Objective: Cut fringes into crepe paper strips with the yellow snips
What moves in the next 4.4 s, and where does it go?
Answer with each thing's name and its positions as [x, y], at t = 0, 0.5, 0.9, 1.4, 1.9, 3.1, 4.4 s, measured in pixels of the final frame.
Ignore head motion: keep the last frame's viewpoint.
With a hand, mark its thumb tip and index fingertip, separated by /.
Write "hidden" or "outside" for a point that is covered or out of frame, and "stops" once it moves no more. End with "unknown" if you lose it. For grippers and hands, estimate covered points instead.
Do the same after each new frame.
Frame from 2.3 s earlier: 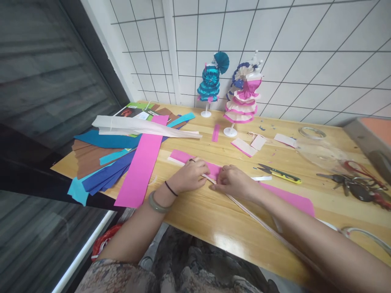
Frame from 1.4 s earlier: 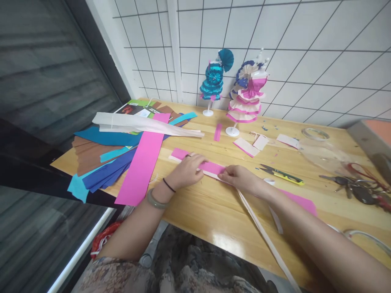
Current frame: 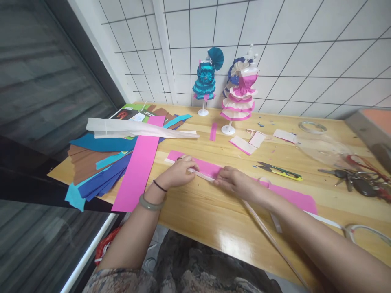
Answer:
narrow pink crepe paper strip: [215, 169] [215, 170] [215, 170] [217, 169] [217, 170] [217, 170] [235, 178]
thin cream crepe paper strip: [247, 206] [248, 205] [247, 205] [247, 204] [244, 205] [239, 198] [247, 207]
left hand: [192, 172]/[198, 173] [188, 169]/[194, 172] [188, 169]/[192, 171] [193, 168]/[196, 169] [199, 169]/[196, 170] [215, 177]/[208, 165] [221, 182]/[220, 185]
right hand: [215, 182]/[218, 187] [215, 181]/[220, 186] [214, 180]/[219, 185] [219, 176]/[222, 183] [218, 176]/[223, 184] [220, 171]/[227, 182] [252, 190]/[247, 192]

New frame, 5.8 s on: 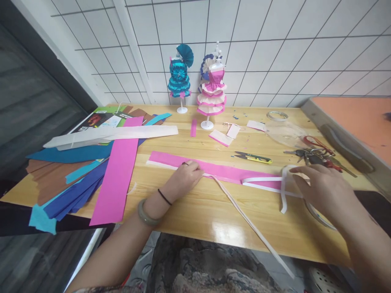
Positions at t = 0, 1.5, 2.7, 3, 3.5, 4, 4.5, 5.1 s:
narrow pink crepe paper strip: [217, 171] [219, 169] [217, 168] [220, 168] [214, 167] [213, 166] stops
thin cream crepe paper strip: [225, 190] [223, 178] [225, 178] [227, 178] [235, 178] [236, 180] [237, 180] [240, 180]
white tape backing strip: [283, 177] [280, 169] stops
left hand: [202, 175]/[203, 176] [202, 176]/[204, 176] [217, 193]/[217, 178] [227, 197]/[227, 179] [233, 195]/[227, 182] [233, 195]/[229, 181] stops
right hand: [293, 175]/[289, 176] [239, 184]/[229, 178] [239, 185]/[231, 179] [240, 184]/[231, 178] [247, 179]/[237, 171] [256, 182]/[243, 175] [273, 188]/[257, 179] [296, 192]/[279, 183]

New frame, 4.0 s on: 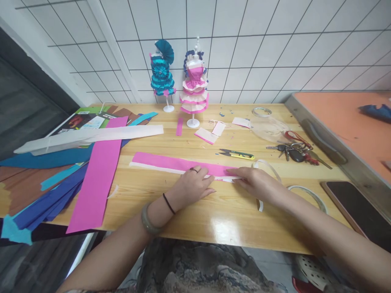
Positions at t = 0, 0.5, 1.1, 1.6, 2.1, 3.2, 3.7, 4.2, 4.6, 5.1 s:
thin cream crepe paper strip: [219, 178] [220, 178] [224, 178] [228, 180] [237, 181] [247, 183] [213, 177] [214, 177] [215, 178] [207, 176]
white tape backing strip: [257, 164] [257, 164] [257, 164] [275, 166] [276, 169] [290, 180] [296, 185] stops
left hand: [215, 193]/[212, 180] [214, 192]/[212, 179] [214, 191]/[214, 179] [222, 194]/[222, 180] [233, 196]/[231, 182] [244, 202]/[240, 183] [256, 208]/[253, 186] [264, 208]/[259, 185] [272, 211]/[262, 186] [245, 212]/[242, 184]
right hand: [238, 179]/[226, 172] [253, 184]/[240, 176] [275, 187]/[261, 179] [279, 188]/[266, 179] [284, 186]/[272, 180] unknown

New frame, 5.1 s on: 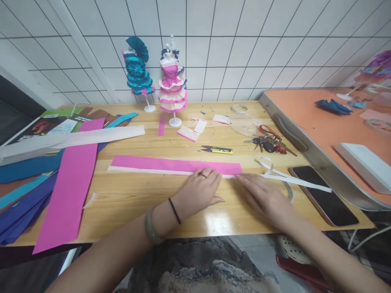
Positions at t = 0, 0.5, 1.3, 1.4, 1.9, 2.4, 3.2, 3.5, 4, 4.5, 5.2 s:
thin cream crepe paper strip: [189, 173] [202, 176] [182, 176] stops
left hand: [225, 204]/[222, 178] [203, 204]/[199, 175] [122, 179]/[115, 163] [117, 177]/[110, 164] [105, 172]/[108, 173] [105, 173]/[106, 174] [104, 173]/[107, 173] [107, 172]/[110, 173] [107, 172]/[110, 175] [105, 175]/[108, 177] [111, 167]/[106, 166]
right hand: [247, 190]/[236, 179] [229, 197]/[220, 181] [227, 199]/[218, 182] [227, 199]/[218, 182] [227, 199]/[218, 184] stops

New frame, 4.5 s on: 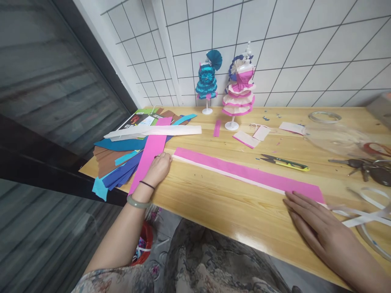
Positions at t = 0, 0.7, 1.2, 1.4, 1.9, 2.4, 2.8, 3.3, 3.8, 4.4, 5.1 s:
narrow pink crepe paper strip: [239, 170] [240, 170] [239, 171] [236, 169] [233, 168] [236, 168] [237, 169] [237, 170] [237, 170] [230, 169] [228, 169]
thin cream crepe paper strip: [239, 177] [239, 178] [239, 178] [235, 176] [232, 174] [234, 175] [235, 176] [235, 178] [236, 177] [223, 174] [220, 172]
white tape backing strip: [371, 216] [371, 216] [371, 216] [371, 216] [371, 216] outside [359, 205] stops
left hand: [170, 159]/[171, 161] [175, 154]/[170, 153] [177, 153]/[172, 153] [176, 154]/[171, 150] [173, 152]/[170, 149] [173, 150]/[171, 150] [175, 150]/[172, 149] [173, 149]/[172, 152] [171, 149]/[172, 152] [171, 150]/[173, 152] [169, 153]/[172, 149]
right hand: [292, 222]/[284, 203] [292, 221]/[284, 203] [293, 220]/[286, 202] [303, 220]/[296, 202] [331, 224]/[322, 208] [362, 190]/[342, 189] [315, 183]/[311, 174] unknown

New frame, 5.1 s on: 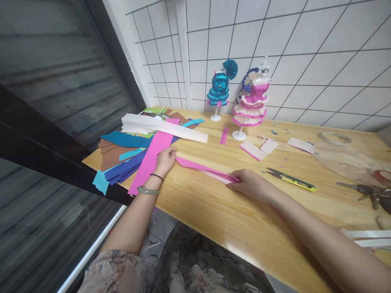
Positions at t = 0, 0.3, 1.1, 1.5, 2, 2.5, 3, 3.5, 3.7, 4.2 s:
left hand: [174, 154]/[177, 151] [176, 162]/[184, 152] [190, 166]/[202, 160] [189, 165]/[201, 160] [187, 164]/[197, 155] [187, 164]/[196, 154] [189, 167]/[200, 157] [189, 165]/[199, 157] [188, 166]/[199, 157] [183, 162]/[192, 150]

